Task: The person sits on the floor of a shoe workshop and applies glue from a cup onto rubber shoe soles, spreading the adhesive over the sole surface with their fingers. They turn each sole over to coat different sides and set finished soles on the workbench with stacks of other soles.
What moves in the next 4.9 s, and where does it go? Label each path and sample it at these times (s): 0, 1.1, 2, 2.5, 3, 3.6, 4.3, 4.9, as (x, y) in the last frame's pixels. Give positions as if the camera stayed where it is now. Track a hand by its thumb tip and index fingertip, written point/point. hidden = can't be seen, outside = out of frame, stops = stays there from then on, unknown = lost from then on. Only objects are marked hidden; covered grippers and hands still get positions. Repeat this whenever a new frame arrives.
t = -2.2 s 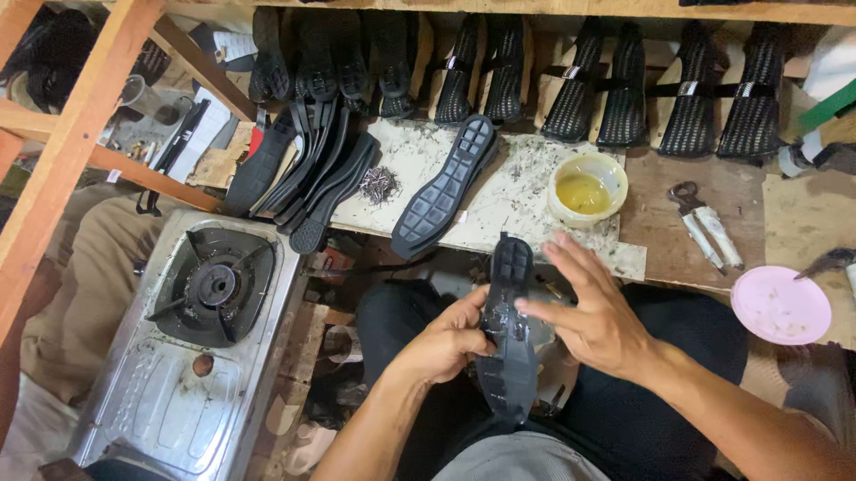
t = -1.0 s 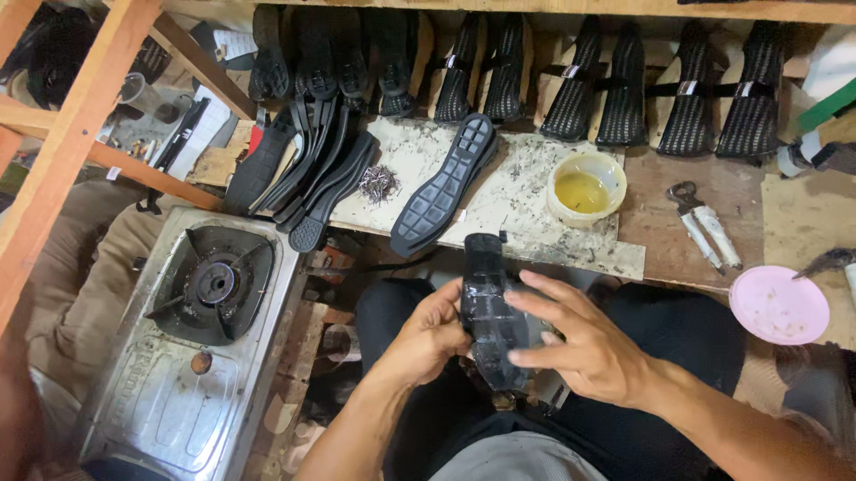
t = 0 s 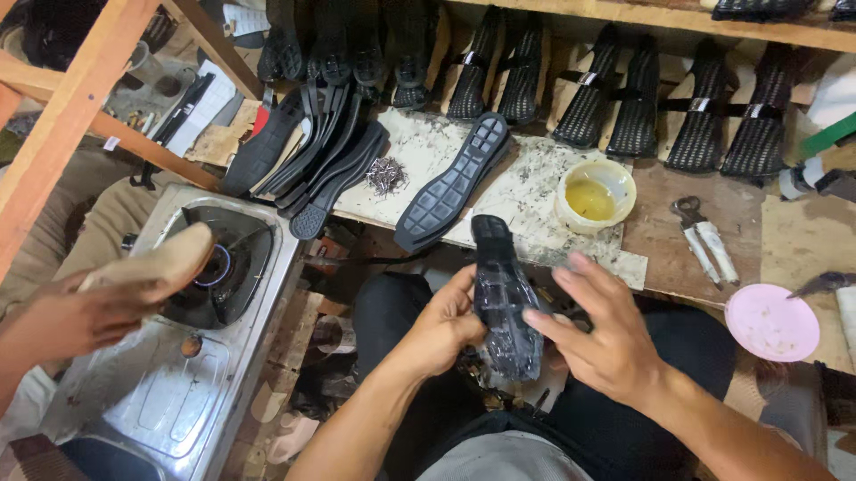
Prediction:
black rubber shoe sole: (504, 303) (509, 178) (463, 47) (463, 59) stops
black rubber shoe sole: (452, 180) (452, 180) (452, 180) (452, 180) (440, 325) (462, 347) (485, 350) (493, 309)
left hand: (483, 332)/(503, 269) (371, 271)/(358, 232) (396, 285)/(394, 261) (392, 282)/(391, 260) (442, 311)/(449, 301) (458, 311)/(472, 290) (484, 328)/(503, 301) (483, 310)/(493, 293)
right hand: (558, 326)/(531, 319) (533, 214)/(541, 147) (454, 76)/(470, 20) (471, 196)/(419, 166) (525, 258)/(525, 212) (585, 240)/(607, 248) (547, 311)/(510, 297) (515, 336)/(507, 294)

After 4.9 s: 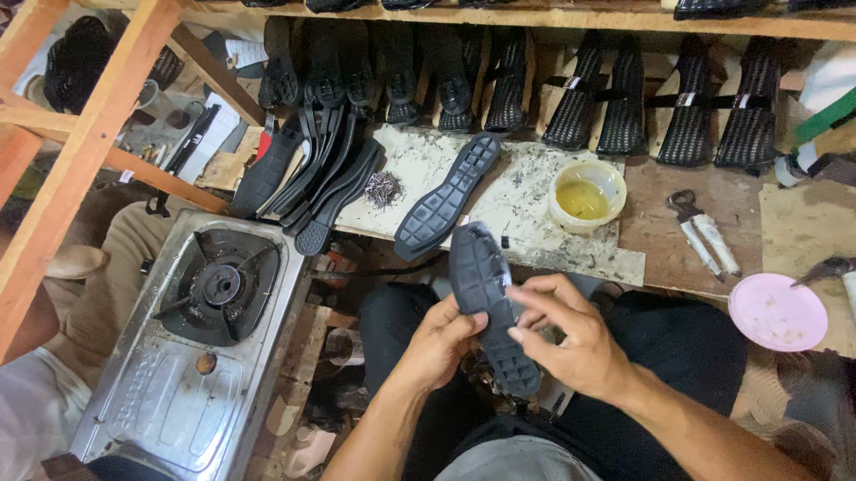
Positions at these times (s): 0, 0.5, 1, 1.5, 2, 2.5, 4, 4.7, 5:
black rubber shoe sole: (492, 310) (493, 320) (468, 302) (490, 304) (468, 271) (459, 273) (503, 342) (509, 349) (515, 350)
left hand: (482, 312)/(492, 294) (482, 312)/(498, 296) (466, 319)/(473, 287) (476, 325)/(491, 279) (462, 296)/(469, 253) (481, 321)/(466, 273) (497, 362)/(509, 307) (507, 372)/(520, 316) (504, 377)/(521, 323)
right hand: (514, 336)/(503, 294) (532, 318)/(502, 309) (580, 239)/(599, 222) (534, 344)/(501, 330) (539, 330)/(517, 328) (524, 315)/(531, 254) (552, 307)/(518, 289) (555, 316)/(517, 312) (558, 293)/(518, 283)

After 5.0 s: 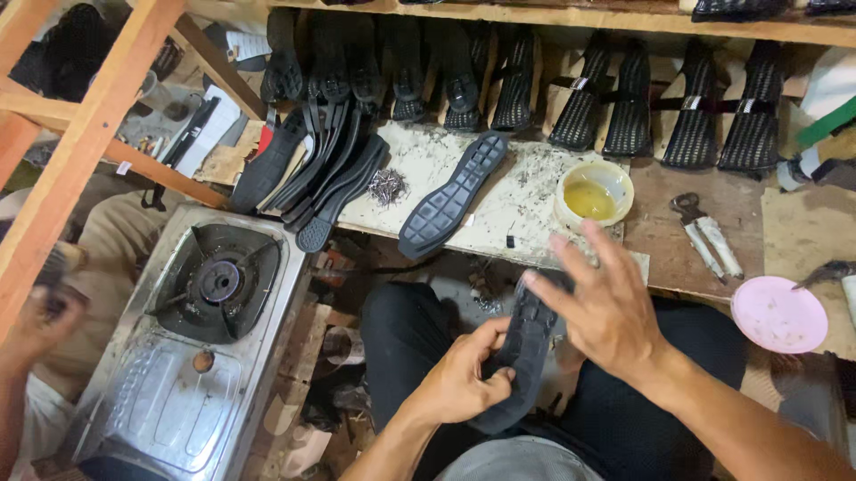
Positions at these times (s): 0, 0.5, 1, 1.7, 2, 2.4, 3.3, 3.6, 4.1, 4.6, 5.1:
black rubber shoe sole: (522, 350) (492, 330) (483, 332) (515, 341) (516, 339) (513, 327) (478, 289) (472, 273) (465, 267) (483, 350) (477, 345)
left hand: (510, 377)/(527, 323) (493, 345)/(499, 309) (481, 356)/(486, 305) (502, 373)/(523, 309) (504, 371)/(526, 304) (502, 353)/(514, 291) (481, 339)/(485, 273) (484, 319)/(472, 253) (479, 296)/(454, 241) (438, 306)/(493, 300) (395, 314)/(493, 284)
right hand: (565, 293)/(526, 282) (592, 252)/(564, 232) (571, 235)/(595, 220) (560, 312)/(524, 293) (566, 311)/(532, 300) (560, 317)/(524, 307) (539, 325)/(509, 322) (541, 321)/(510, 324) (536, 324)/(521, 315) (542, 317)/(519, 257) (578, 230)/(594, 231)

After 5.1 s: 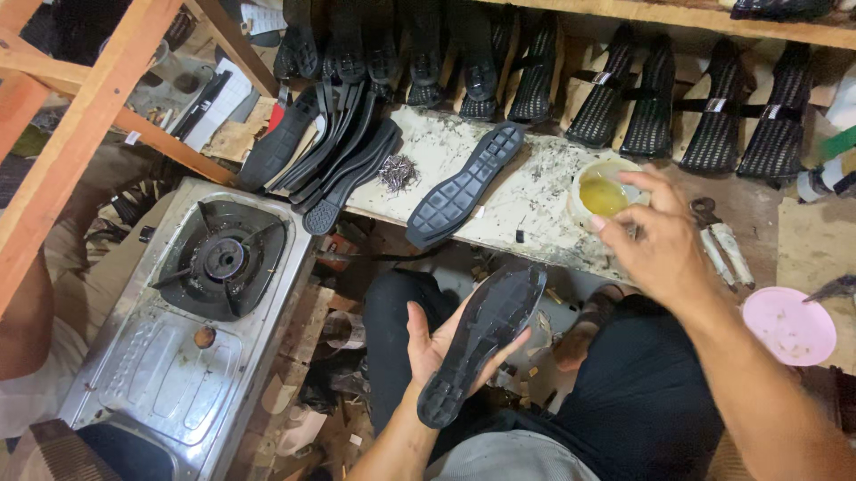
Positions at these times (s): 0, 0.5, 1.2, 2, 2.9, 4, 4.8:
black rubber shoe sole: (481, 341) (488, 350) (491, 321) (520, 173) (528, 68) stops
black rubber shoe sole: (465, 184) (465, 184) (465, 184) (465, 184) (456, 183) (479, 310) (500, 343)
left hand: (401, 305)/(501, 280) (420, 295)/(511, 281) (417, 268)/(494, 245) (371, 279)/(390, 243) (418, 280)/(416, 263) (467, 298)/(469, 283) (494, 322)/(510, 295)
right hand: (592, 231)/(607, 233) (527, 318)/(526, 281) (498, 358)/(494, 327) (558, 245)/(568, 195) (482, 212)/(454, 178) (566, 237)/(590, 188) (556, 311)/(530, 296)

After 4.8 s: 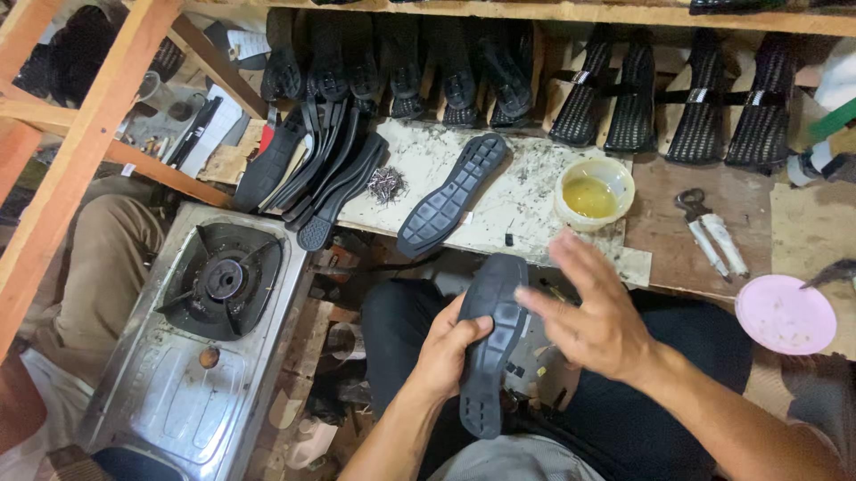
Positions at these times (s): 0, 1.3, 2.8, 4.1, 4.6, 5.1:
black rubber shoe sole: (490, 345) (479, 303) (473, 260) (498, 325) (510, 336) (508, 338)
left hand: (486, 324)/(501, 296) (482, 327)/(488, 309) (480, 288)/(479, 250) (505, 348)/(509, 310) (507, 356)/(519, 299) (507, 360)/(522, 305)
right hand: (545, 310)/(516, 296) (550, 257)/(560, 214) (551, 317)/(528, 302) (558, 243)/(584, 213) (554, 327)/(534, 291) (563, 322)/(526, 317)

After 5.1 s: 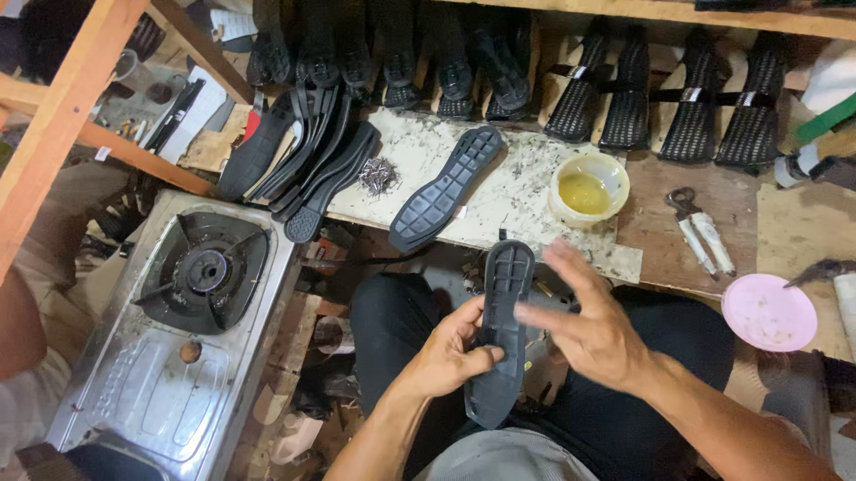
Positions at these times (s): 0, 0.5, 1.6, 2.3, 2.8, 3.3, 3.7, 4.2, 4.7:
black rubber shoe sole: (500, 334) (504, 332) (499, 315) (473, 270) (475, 271) (460, 338) (467, 331) (470, 333) (449, 302)
left hand: (499, 356)/(515, 301) (503, 354)/(518, 294) (496, 351)/(507, 295) (490, 309)/(473, 246) (510, 335)/(487, 277) (396, 310)/(480, 286) (399, 313)/(476, 270) (400, 304)/(485, 267) (389, 288)/(428, 238)
right hand: (555, 318)/(519, 313) (548, 303)/(520, 309) (546, 304)/(523, 286) (544, 329)/(516, 324) (536, 314)/(541, 255) (559, 240)/(575, 211) (553, 268)/(550, 243) (494, 323)/(490, 280) (468, 374)/(463, 332)

